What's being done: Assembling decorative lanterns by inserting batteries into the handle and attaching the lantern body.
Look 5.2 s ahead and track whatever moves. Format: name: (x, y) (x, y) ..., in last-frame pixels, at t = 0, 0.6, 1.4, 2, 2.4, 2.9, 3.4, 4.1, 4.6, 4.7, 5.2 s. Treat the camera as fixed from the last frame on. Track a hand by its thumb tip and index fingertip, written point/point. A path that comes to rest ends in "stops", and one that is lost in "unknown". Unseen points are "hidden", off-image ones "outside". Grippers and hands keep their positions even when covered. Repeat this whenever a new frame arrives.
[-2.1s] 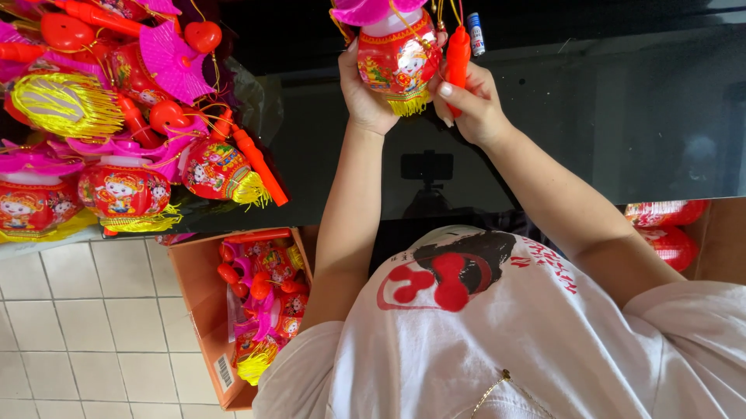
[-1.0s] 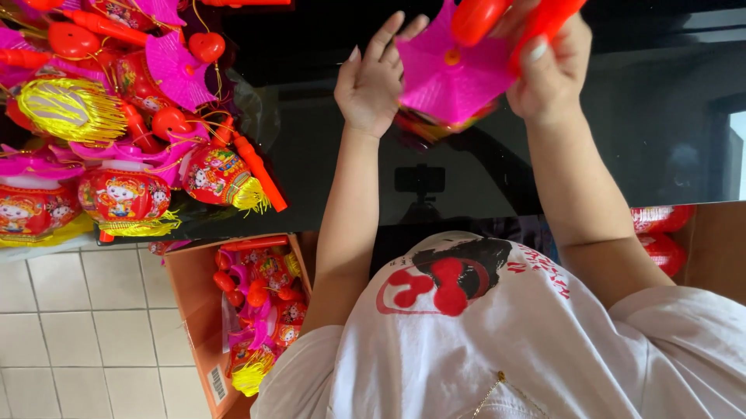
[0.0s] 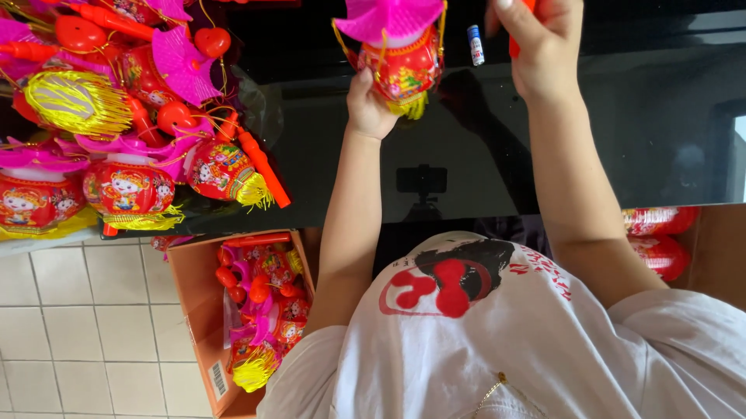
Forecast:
red lantern with pink roof and yellow tassel: (399, 58) (388, 45) (392, 50) (391, 47) (389, 46) (388, 45) (389, 45) (386, 44) (383, 45) (383, 44) (408, 47)
red plastic lantern handle: (520, 23) (471, 45) (478, 36) (477, 32) (475, 31) (472, 33) (472, 33) (467, 39) (462, 47) (463, 47) (521, 14)
left hand: (369, 72)/(393, 39) (363, 56)/(381, 27) (363, 60)/(382, 31) (363, 57)/(382, 29) (362, 56)/(379, 27) (361, 55)/(378, 27) (361, 55)/(378, 27) (357, 53)/(379, 25) (352, 52)/(377, 21) (353, 52)/(374, 21) (385, 74)/(397, 41)
right hand: outside (474, 45)/(456, 27) (489, 25)/(462, 41) (479, 29)/(458, 30) (477, 28)/(457, 36) (473, 32)/(453, 39) (473, 34)/(452, 35) (467, 37)/(451, 34) (457, 48)/(448, 40) (458, 48)/(448, 39) outside

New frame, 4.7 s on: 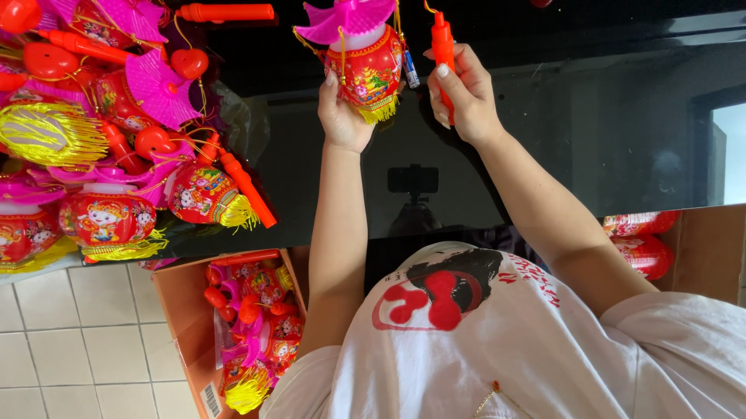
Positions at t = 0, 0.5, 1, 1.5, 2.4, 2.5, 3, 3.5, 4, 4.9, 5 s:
red lantern with pink roof and yellow tassel: (365, 64) (386, 70) (394, 98) (378, 107) (395, 125) (397, 110) (401, 89) (389, 88) (380, 80) stops
red plastic lantern handle: (444, 65) (500, 36) (502, 47) (469, 80) (461, 87) (457, 93) (462, 98) (462, 98) (460, 100) stops
left hand: (334, 74)/(355, 41) (368, 92)/(379, 58) (390, 113)/(391, 52) (360, 93)/(375, 59) (368, 110)/(388, 76) (375, 106)/(386, 78) (380, 119)/(398, 68) (375, 133)/(403, 80) (376, 133)/(401, 79) (366, 102)/(386, 78) (364, 100)/(383, 76)
right hand: (439, 67)/(429, 58) (505, 17)/(500, 18) outside (473, 72)/(455, 70) (465, 74)/(445, 76) (458, 78)/(439, 77) (464, 81)/(437, 87) (464, 76)/(435, 91) (465, 80)/(434, 93) (457, 87)/(434, 90) (460, 88)/(436, 91)

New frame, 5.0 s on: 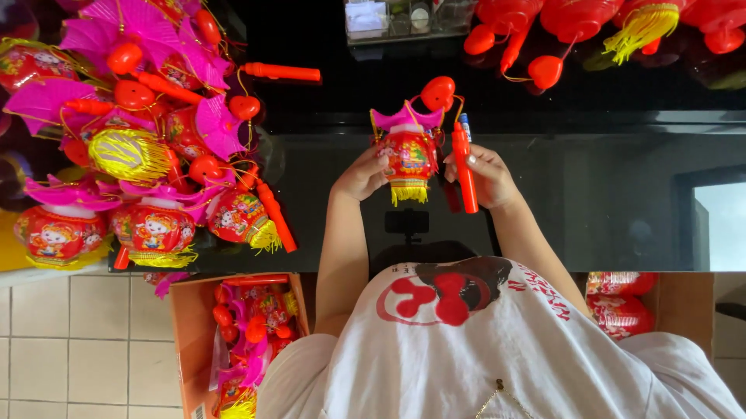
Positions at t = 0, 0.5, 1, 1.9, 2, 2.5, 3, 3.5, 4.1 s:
red lantern with pink roof and yellow tassel: (409, 151) (415, 148) (419, 145) (381, 128) stops
red plastic lantern handle: (464, 168) (462, 168) (458, 160) (443, 153) (445, 153) (440, 169) (449, 162) (452, 158) (445, 157)
left hand: (388, 159)/(405, 142) (384, 148)/(403, 139) (386, 153)/(404, 136) (412, 190)/(410, 173) (437, 176)/(432, 160) (438, 165)/(437, 140) (422, 149)/(431, 133) (422, 142)/(430, 131) (419, 142)/(427, 132)
right hand: (468, 159)/(448, 159) (465, 160)/(447, 160) (462, 156)/(445, 153) (446, 176)/(442, 141) (449, 174)/(445, 142) (454, 187)/(460, 156) (463, 180)/(462, 171) (475, 176)/(470, 183) (478, 174)/(471, 165)

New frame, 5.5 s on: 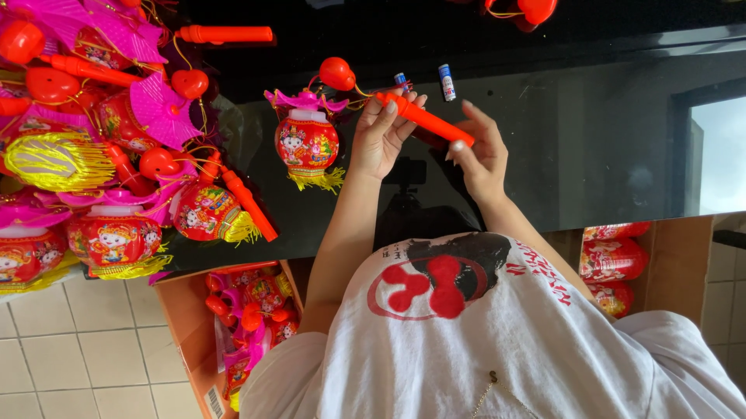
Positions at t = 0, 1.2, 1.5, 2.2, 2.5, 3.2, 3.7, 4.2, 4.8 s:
red plastic lantern handle: (428, 120) (438, 113) (439, 103) (398, 119) (404, 123) (390, 126) (390, 122) (400, 126) (393, 130)
blue and white battery: (401, 81) (401, 81) (401, 81) (401, 81) (401, 81) (401, 81) (420, 62) (412, 96) (402, 109)
left hand: (392, 103)/(399, 89) (376, 94)/(386, 90) (420, 116)/(403, 117) (384, 108)/(387, 112) (391, 107)/(394, 117) (379, 113)/(382, 115) (379, 105)/(383, 111) (388, 111)/(388, 117) (384, 109)/(386, 112)
right hand: (457, 140)/(468, 103) (457, 140)/(465, 119) (458, 131)/(467, 109) (456, 88)/(463, 81) (460, 93)/(455, 79) (425, 61)/(417, 39) (418, 74)/(422, 43) (408, 103)/(407, 78) (395, 132)/(391, 97)

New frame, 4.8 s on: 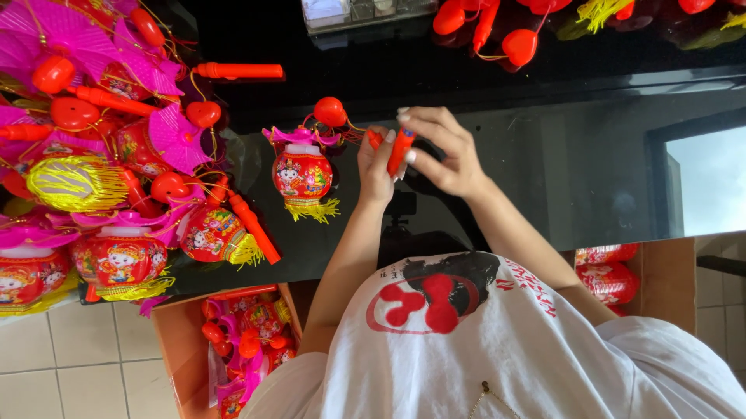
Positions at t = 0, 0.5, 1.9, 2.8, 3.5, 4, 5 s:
red plastic lantern handle: (400, 152) (453, 131) (431, 130) (433, 141) (431, 138) (442, 153) (435, 139)
blue and white battery: (408, 134) (479, 105) hidden hidden hidden hidden hidden
left hand: (390, 134)/(391, 138) (420, 129)/(422, 123) (430, 121)/(430, 101) (426, 126)/(431, 108) (424, 126)/(429, 110) (435, 134)/(442, 117) (435, 130)/(433, 113)
right hand: (404, 152)/(400, 121) (454, 134)/(466, 110) (446, 144)/(439, 126) (427, 157)/(440, 136) (439, 148)/(430, 130) (449, 145)/(429, 146) (438, 151)/(440, 138)

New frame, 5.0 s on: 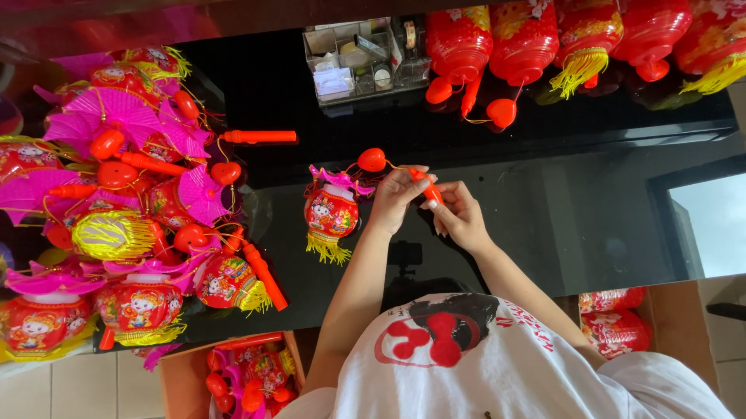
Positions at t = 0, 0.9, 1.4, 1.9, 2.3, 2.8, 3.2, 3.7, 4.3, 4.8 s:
right hand: (432, 202)/(433, 190) (429, 206)/(433, 198) (425, 206)/(432, 189) (433, 197)/(424, 192) (424, 209)/(435, 189) (433, 192)/(422, 203) (423, 207)/(429, 187) stops

